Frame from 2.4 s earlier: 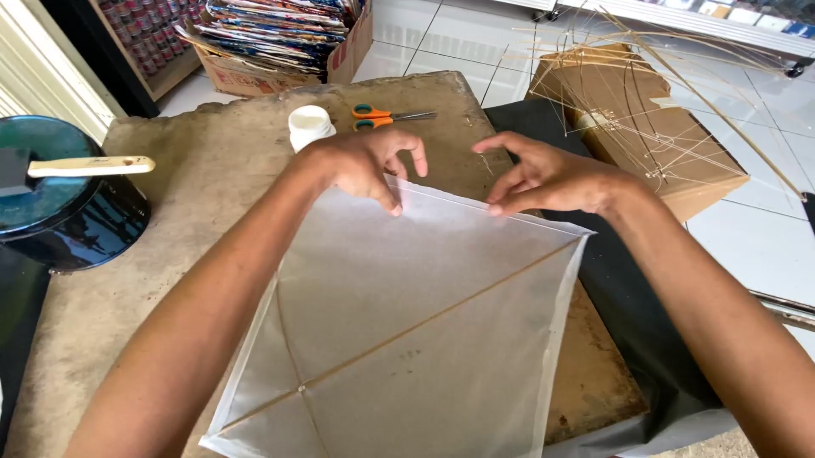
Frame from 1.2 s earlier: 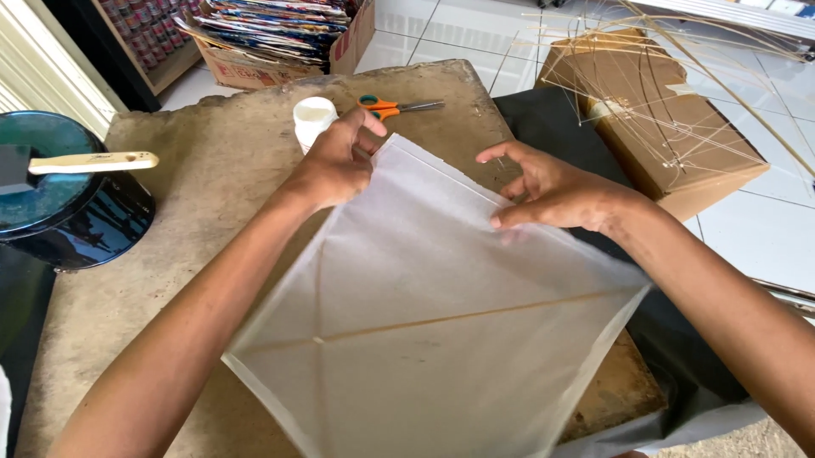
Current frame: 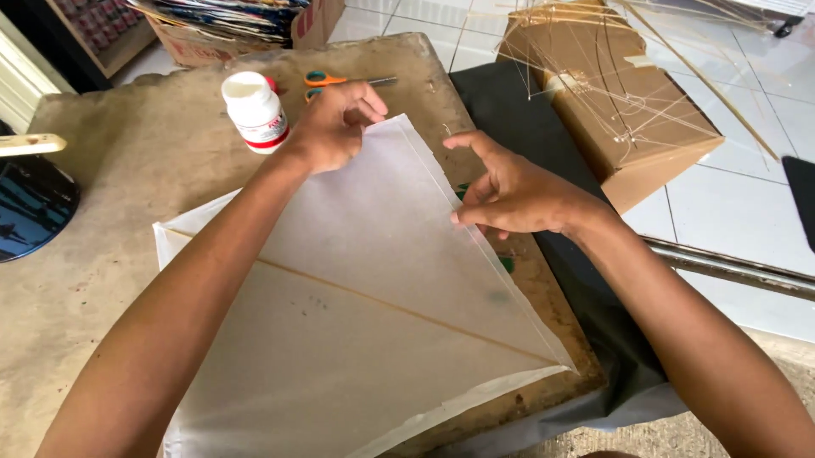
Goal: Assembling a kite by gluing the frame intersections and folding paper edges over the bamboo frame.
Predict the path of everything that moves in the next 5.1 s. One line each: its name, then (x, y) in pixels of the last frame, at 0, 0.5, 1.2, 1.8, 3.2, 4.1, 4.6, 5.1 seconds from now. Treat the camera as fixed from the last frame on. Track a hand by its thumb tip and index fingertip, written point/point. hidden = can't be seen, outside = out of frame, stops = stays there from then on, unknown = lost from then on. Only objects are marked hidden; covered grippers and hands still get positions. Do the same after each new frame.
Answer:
white paper kite with bamboo frame: (357, 294) (368, 290) (373, 285) (366, 285) (366, 274) stops
white glue jar with red label: (256, 113) (256, 113) (256, 113) (256, 113) (256, 113) (256, 113) (256, 115) (266, 128)
left hand: (344, 130)/(383, 118) (383, 129)/(406, 118) (401, 126)/(421, 119) (400, 129)/(421, 123) (409, 131)/(417, 117) (274, 151)/(207, 102) (277, 147)/(244, 103) (281, 158)/(248, 107)
right hand: (454, 224)/(444, 149) (475, 208)/(460, 140) (484, 208)/(469, 142) (480, 209)/(463, 144) (483, 194)/(469, 137) (329, 141)/(334, 85) (259, 138)/(252, 100) (276, 146)/(273, 125)

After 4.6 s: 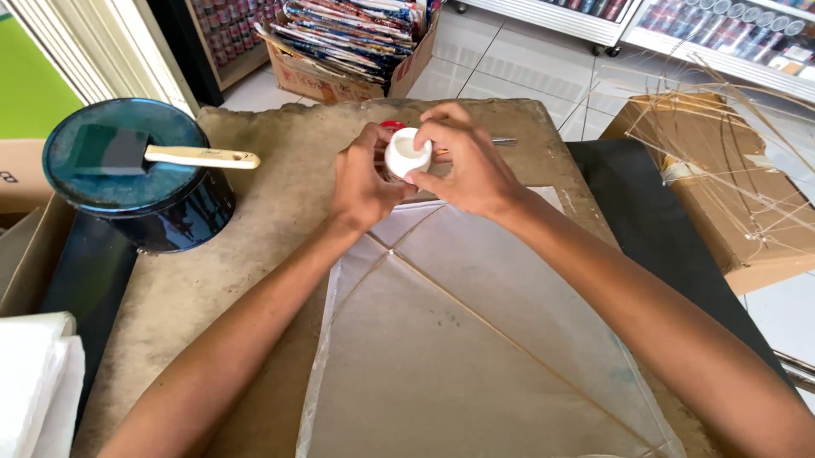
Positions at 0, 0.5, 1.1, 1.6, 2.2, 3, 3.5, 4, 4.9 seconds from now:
white glue jar with red label: (406, 156) (415, 169) (415, 172) (413, 171) (412, 170) (411, 169) (413, 164) stops
left hand: (417, 188)/(399, 145) (419, 197)/(405, 150) (420, 197)/(405, 150) (419, 195)/(406, 148) (418, 199)/(405, 151) (416, 197)/(402, 150) (425, 191)/(409, 144) (432, 183)/(408, 113) (523, 225)/(544, 194)
right hand: (413, 179)/(417, 146) (427, 189)/(432, 171) (436, 191)/(436, 175) (432, 190)/(439, 178) (432, 188)/(439, 176) (431, 187)/(433, 175) (434, 194)/(427, 154) (569, 217)/(569, 191) (550, 226)/(551, 193)

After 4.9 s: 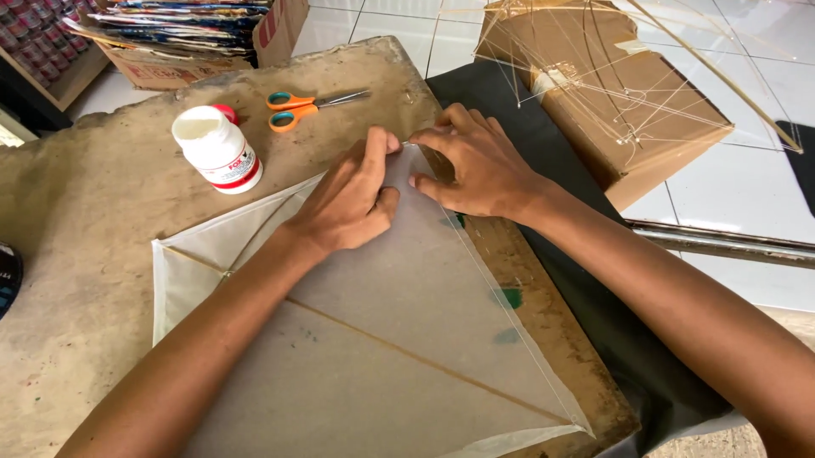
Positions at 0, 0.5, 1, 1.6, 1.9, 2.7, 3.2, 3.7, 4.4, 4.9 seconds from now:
left hand: (383, 192)/(394, 151) (386, 187)/(400, 148) (383, 186)/(399, 145) (383, 184)/(399, 145) (386, 185)/(403, 148) (388, 188)/(406, 154) (403, 185)/(407, 157) (401, 182)/(413, 167) stops
right hand: (415, 184)/(411, 145) (415, 184)/(413, 145) (413, 184)/(414, 147) (413, 184)/(417, 151) (414, 183)/(419, 155) (454, 229)/(451, 206) (440, 227)/(434, 180) (434, 224)/(431, 176) (442, 228)/(445, 196) (454, 243)/(475, 235)

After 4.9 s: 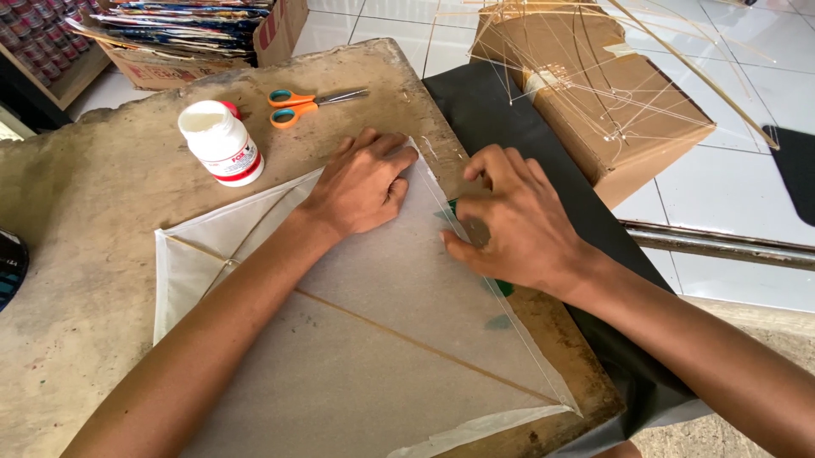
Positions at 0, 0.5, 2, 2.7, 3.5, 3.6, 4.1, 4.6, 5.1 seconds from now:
left hand: (396, 178)/(413, 165) (397, 178)/(413, 168) (235, 163)/(199, 122) (244, 164)/(205, 125) (250, 165)/(202, 121) stops
right hand: (448, 233)/(468, 226) (420, 226)/(435, 180) (217, 157)/(207, 126) (216, 156)/(211, 128) (229, 147)/(213, 128) (230, 149)/(219, 131) (227, 149)/(212, 128) (234, 151)/(212, 108) (230, 143)/(214, 123)

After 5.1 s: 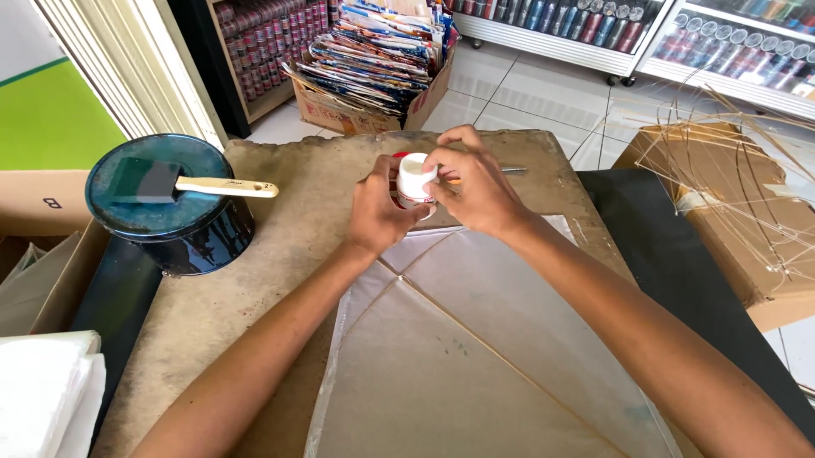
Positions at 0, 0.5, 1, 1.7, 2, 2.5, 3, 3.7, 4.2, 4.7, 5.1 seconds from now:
left hand: (429, 209)/(405, 167) (435, 207)/(401, 160) (572, 313)/(582, 299) (574, 316)/(579, 288) (574, 320)/(578, 288) (574, 320)/(580, 287) (575, 321)/(580, 286) (577, 323)/(581, 284) (575, 322)/(580, 284) (440, 226)/(423, 206) (434, 206)/(401, 178)
right hand: (431, 189)/(427, 172) (464, 218)/(463, 174) (644, 332)/(624, 301) (624, 325)/(602, 297) (616, 324)/(596, 297) (621, 339)/(602, 322) (621, 333)/(598, 296) (630, 354)/(605, 328) (669, 348)/(636, 330) (535, 257)/(535, 225) (423, 196)/(423, 166)

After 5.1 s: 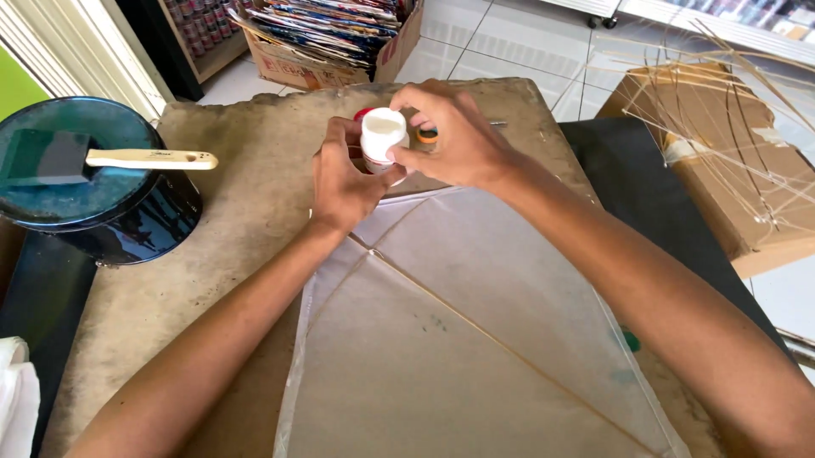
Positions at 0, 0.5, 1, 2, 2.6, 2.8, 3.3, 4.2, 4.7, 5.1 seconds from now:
white glue jar with red label: (383, 140) (389, 146) (393, 146) (388, 141) (398, 151) stops
left hand: (407, 166)/(368, 136) (406, 170)/(385, 126) (408, 173)/(387, 130) (410, 169)/(384, 126) (541, 263)/(555, 231) (578, 305)/(585, 277) (579, 316)/(584, 285) stops
right hand: (393, 155)/(391, 120) (406, 165)/(405, 150) (409, 161)/(406, 146) (446, 182)/(452, 149) (623, 316)/(617, 271) (616, 337)/(616, 295) (615, 341)/(610, 306) (620, 358)/(617, 339) (617, 372)/(618, 347) (626, 368)/(648, 368)

